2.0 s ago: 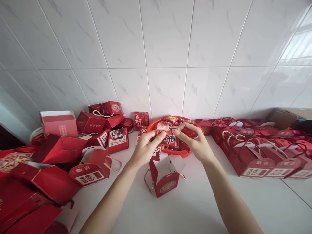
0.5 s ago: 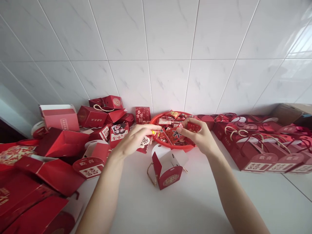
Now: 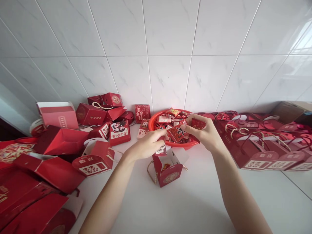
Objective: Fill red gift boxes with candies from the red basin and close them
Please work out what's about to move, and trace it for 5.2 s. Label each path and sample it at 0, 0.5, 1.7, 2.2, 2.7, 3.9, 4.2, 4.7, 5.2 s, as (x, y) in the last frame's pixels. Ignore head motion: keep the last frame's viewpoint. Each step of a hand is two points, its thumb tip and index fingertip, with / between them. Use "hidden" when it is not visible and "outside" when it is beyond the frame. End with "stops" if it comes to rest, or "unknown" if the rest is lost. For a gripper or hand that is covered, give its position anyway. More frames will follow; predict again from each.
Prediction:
red gift box with round gold emblem: (168, 168) (168, 169) (172, 189) (172, 188) (172, 187) (171, 192) (172, 180) stops
handful of wrapped candies: (183, 133) (176, 144) (171, 175) (169, 185) (170, 185) hidden hidden hidden hidden
left hand: (163, 141)/(170, 143) (159, 154)/(158, 157) (155, 172)/(161, 170) (155, 174)/(160, 169) (158, 173)/(158, 169) (174, 178)/(169, 168) (172, 164)/(168, 159) (171, 149)/(171, 149) (176, 170)/(174, 163)
right hand: (180, 124)/(188, 129) (171, 141)/(179, 141) (175, 159)/(173, 163) (175, 171)/(174, 181) (177, 166)/(172, 165) (179, 187)/(177, 182) (185, 191)/(186, 175) (179, 167)/(181, 159) (180, 166)/(180, 167)

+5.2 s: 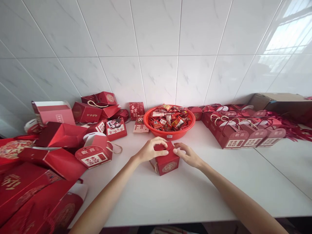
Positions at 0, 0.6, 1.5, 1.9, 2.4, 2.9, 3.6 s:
red gift box with round gold emblem: (166, 160) (166, 159) (168, 156) (175, 148) (183, 146) (185, 149) (208, 146)
left hand: (169, 153)/(167, 149) (168, 148)/(168, 147) (154, 141)/(149, 138) (175, 133)/(174, 120) (184, 137)/(179, 116) (185, 143)/(182, 144) (205, 198)/(196, 197)
right hand: (172, 149)/(173, 152) (176, 147)/(180, 145) (169, 147)/(170, 144) (175, 130)/(175, 126) (182, 124)/(182, 121) (178, 131)/(179, 126) (213, 129)/(213, 128)

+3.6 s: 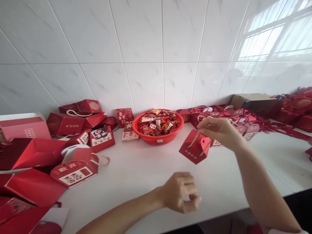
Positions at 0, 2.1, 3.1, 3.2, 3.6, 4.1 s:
red gift box with double-happiness label: (76, 168) (76, 168) (75, 168) (87, 167) (143, 165) (153, 168)
left hand: (197, 200)/(189, 200) (197, 216)/(196, 217) (68, 164)/(66, 157) unknown
right hand: (198, 131)/(198, 129) (230, 103)/(236, 106) (172, 162)/(172, 166) (171, 162)/(171, 166) (151, 149)/(153, 154) (170, 160)/(168, 153)

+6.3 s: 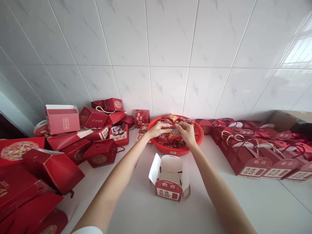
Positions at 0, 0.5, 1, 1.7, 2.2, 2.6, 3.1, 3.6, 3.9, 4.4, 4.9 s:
handful of wrapped candies: (179, 131) (186, 131) (188, 127) (188, 128) (184, 128) (187, 127) (190, 128) (192, 127) (192, 127) (191, 126) (186, 126)
left hand: (172, 132)/(173, 131) (161, 120)/(161, 119) (168, 126)/(169, 123) (169, 123)/(172, 126) (175, 120)/(177, 122) (178, 123)/(176, 128) (171, 127)/(175, 126) (170, 128)/(172, 130) (173, 126)/(177, 125) (175, 122)/(177, 124) (166, 121)/(166, 120)
right hand: (174, 124)/(176, 128) (184, 122)/(188, 123) (187, 119)/(187, 122) (188, 123)/(189, 124) (180, 122)/(182, 123) (182, 123)/(185, 122) (189, 121)/(193, 123) (192, 121)/(195, 122) (192, 121)/(196, 123) (191, 121)/(194, 124) (185, 122)/(188, 122)

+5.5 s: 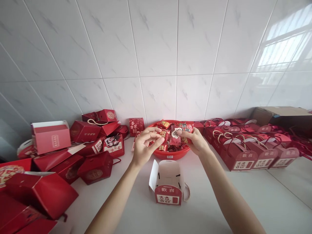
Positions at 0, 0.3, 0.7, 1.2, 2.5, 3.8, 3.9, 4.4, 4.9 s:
red gift box with double-happiness label: (168, 184) (168, 184) (168, 184) (170, 177) (169, 180) (169, 180) (169, 180) (167, 177) (167, 177)
handful of wrapped candies: (181, 132) (179, 142) (174, 154) (179, 144) (169, 178) hidden hidden hidden hidden
red candy packet: (162, 140) (157, 148) (165, 184) (165, 184) hidden hidden hidden hidden hidden
left hand: (162, 139)/(162, 139) (164, 154)/(167, 146) (160, 169)/(162, 170) (161, 169)/(164, 159) (165, 191)/(167, 158) (174, 182)/(166, 170) (171, 178)/(165, 169) (164, 173)/(164, 160) (165, 175)/(164, 166)
right hand: (176, 132)/(177, 129) (176, 150)/(179, 138) (171, 165)/(170, 154) (176, 137)/(179, 134) (168, 170)/(166, 172) (176, 167)/(173, 170) (177, 164)/(175, 166) (181, 176)/(178, 173) (176, 162)/(181, 165)

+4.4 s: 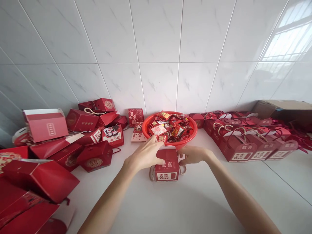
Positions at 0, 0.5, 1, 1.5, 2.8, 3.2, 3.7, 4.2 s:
red gift box with double-happiness label: (167, 166) (166, 166) (168, 167) (169, 168) (184, 153) (187, 160) (189, 164) (191, 165)
left hand: (164, 162)/(164, 150) (165, 164)/(163, 155) (165, 166)/(163, 156) (161, 146)/(163, 140) (185, 149)/(177, 130) (186, 159)/(180, 148) (188, 160)/(187, 157) (190, 159)/(189, 150)
right hand: (180, 165)/(177, 163) (176, 152)/(181, 155) (167, 162)/(167, 158) (167, 158)/(171, 157) (183, 136)/(188, 137) (180, 145)/(182, 142) (184, 154)/(187, 151) (192, 149)/(192, 146)

